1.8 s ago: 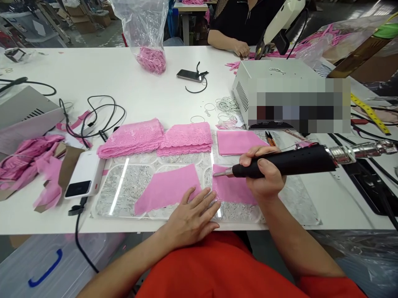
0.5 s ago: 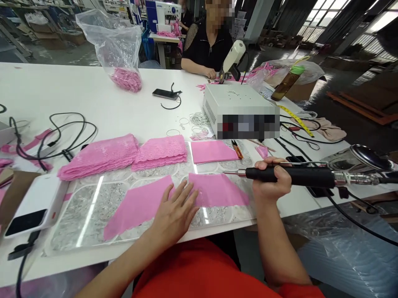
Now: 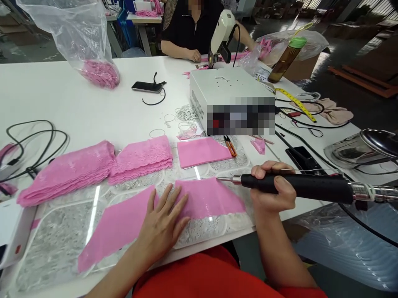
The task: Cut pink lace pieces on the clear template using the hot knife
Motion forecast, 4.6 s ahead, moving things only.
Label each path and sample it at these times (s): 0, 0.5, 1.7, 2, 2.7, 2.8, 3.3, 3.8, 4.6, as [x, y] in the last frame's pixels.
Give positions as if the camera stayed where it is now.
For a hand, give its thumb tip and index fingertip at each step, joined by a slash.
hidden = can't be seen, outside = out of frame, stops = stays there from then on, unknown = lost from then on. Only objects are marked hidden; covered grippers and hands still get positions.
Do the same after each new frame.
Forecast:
black-handled hot knife: [305, 186] [303, 186] [334, 201] [327, 199] [348, 208] [346, 208] [374, 219] [357, 215] [289, 183]
left hand: [183, 213]/[188, 196] [184, 214]/[188, 196] [184, 214]/[188, 195] [184, 213]/[188, 196] [186, 213]/[189, 195] [186, 213]/[189, 195] [186, 213]/[189, 195] [186, 215]/[188, 196] [191, 220]/[188, 198]
right hand: [276, 180]/[274, 171] [272, 179]/[271, 171] [300, 191]/[295, 183] [291, 189]/[289, 182] [308, 198]/[305, 188] [306, 198]/[304, 188] [325, 206]/[322, 195] [321, 210]/[320, 201] [250, 178]/[251, 172]

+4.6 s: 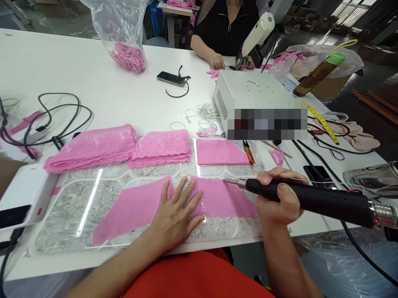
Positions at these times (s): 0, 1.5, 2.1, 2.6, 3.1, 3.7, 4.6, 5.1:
black-handled hot knife: [317, 199] [277, 193] [308, 199] [298, 216] [291, 229] stops
lined pink lace panel: [223, 198] [223, 198] [223, 198] [215, 191] [197, 196] [139, 215] [74, 129] [74, 153]
lined pink lace panel: [132, 209] [132, 209] [132, 209] [132, 209] [132, 209] [114, 177] [89, 129] hidden
left hand: [203, 216]/[202, 194] [203, 216]/[201, 195] [206, 228]/[205, 211] [259, 217]/[254, 215] [185, 176]/[189, 175] [98, 241]/[101, 239] [8, 134]/[24, 138] [102, 168]/[105, 166]
right hand: [280, 186]/[282, 181] [251, 180]/[255, 174] [272, 177]/[275, 170] unknown

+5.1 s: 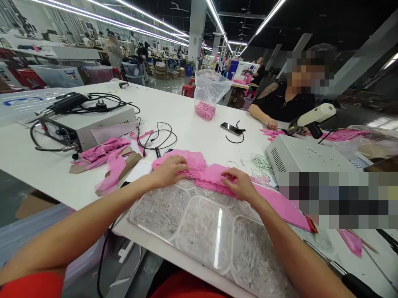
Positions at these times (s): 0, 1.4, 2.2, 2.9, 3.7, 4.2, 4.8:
lined pink lace panel: [183, 160] [176, 156] stops
left hand: [186, 175]/[186, 174] [177, 216]/[177, 219] [205, 170]/[205, 174] [208, 169]/[205, 172] [204, 173]/[203, 176] [202, 173]/[200, 178] [202, 173]/[203, 176]
right hand: [222, 178]/[220, 176] [230, 233]/[223, 232] [226, 181]/[221, 180] [240, 185]/[233, 179] [247, 197]/[242, 192] [223, 187]/[218, 184] [207, 176]/[205, 178]

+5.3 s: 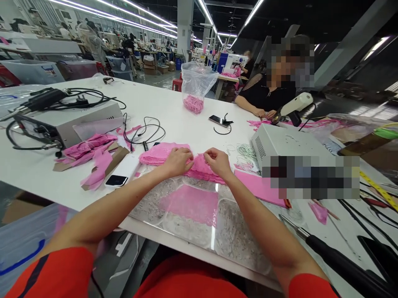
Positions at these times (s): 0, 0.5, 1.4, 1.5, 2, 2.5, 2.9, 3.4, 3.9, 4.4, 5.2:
sheer pink lace piece: [204, 163] [238, 161] [266, 223] [266, 223] [261, 224] [261, 224] [261, 224] hidden hidden hidden hidden
plain pink mesh piece: hidden hidden hidden hidden hidden [251, 187] [250, 204] [255, 220] [257, 221] [253, 225] [253, 225]
plain pink mesh piece: hidden hidden hidden hidden [260, 184] [250, 185] [249, 202] [254, 219] [254, 221] [242, 224] [193, 199]
left hand: [194, 162]/[192, 163] [225, 165]/[222, 163] [236, 211]/[237, 217] [236, 209]/[235, 215] [248, 183]/[244, 178] [251, 178]/[248, 181] [246, 198]/[243, 201] [233, 221]/[236, 220] [238, 218]/[234, 224] [242, 214]/[240, 218] [197, 172]/[202, 192]
right hand: [205, 154]/[204, 157] [252, 152]/[251, 156] [283, 240]/[280, 240] [284, 240]/[281, 240] [276, 203]/[273, 205] [261, 193]/[261, 187] [272, 215]/[265, 216] [276, 243]/[266, 234] [277, 244]/[271, 242] [256, 235]/[258, 225] [197, 193]/[190, 194]

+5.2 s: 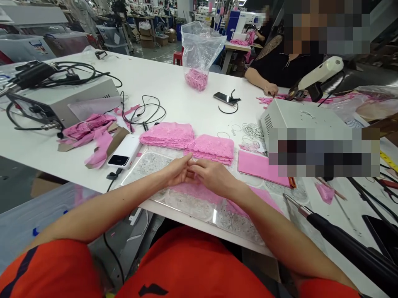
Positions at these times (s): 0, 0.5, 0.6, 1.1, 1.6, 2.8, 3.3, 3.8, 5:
plain pink mesh piece: [258, 201] [258, 201] [258, 201] [258, 201] [258, 201] [262, 201] [275, 202] [281, 204] [281, 204]
plain pink mesh piece: [194, 178] [206, 181] [206, 180] [205, 181] [202, 181] [186, 170] stops
left hand: [197, 151]/[203, 171] [195, 175]/[190, 177] [192, 176]/[191, 178] [191, 176]/[194, 180] [191, 177]/[191, 181] [239, 203]/[243, 202] [257, 218]/[270, 206] [263, 219]/[276, 209] [267, 214]/[282, 210]
right hand: [197, 172]/[190, 173] [224, 175]/[224, 176] [224, 175]/[223, 178] [223, 173]/[220, 176] [222, 172]/[218, 173] [294, 229]/[284, 221] [300, 234]/[293, 221] [300, 235]/[296, 220] [296, 235]/[301, 218]

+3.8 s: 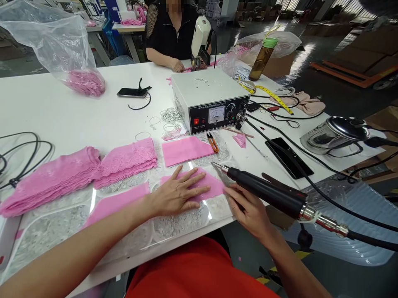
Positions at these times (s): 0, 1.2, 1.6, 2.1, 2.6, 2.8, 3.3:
black-handled hot knife: [271, 191] [271, 191] [271, 191] [271, 192] [277, 179] [284, 176] [344, 202]
left hand: [200, 207]/[209, 188] [204, 197]/[215, 184] [204, 196]/[214, 183] unknown
right hand: [231, 198]/[223, 189] [230, 199]/[224, 184] [230, 200]/[226, 184] [242, 189]/[251, 170] [259, 169]/[262, 160] [271, 168]/[269, 158] [325, 193]/[310, 181]

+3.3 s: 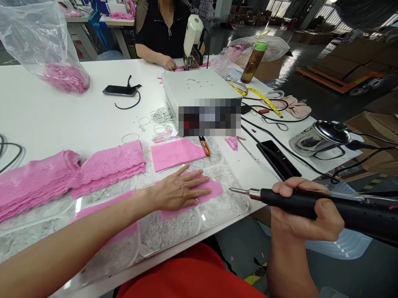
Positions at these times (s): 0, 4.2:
black-handled hot knife: [333, 210] [251, 213]
left hand: [199, 203]/[210, 192] [167, 213]/[178, 200]
right hand: [314, 202]/[300, 189] [260, 209]/[252, 196]

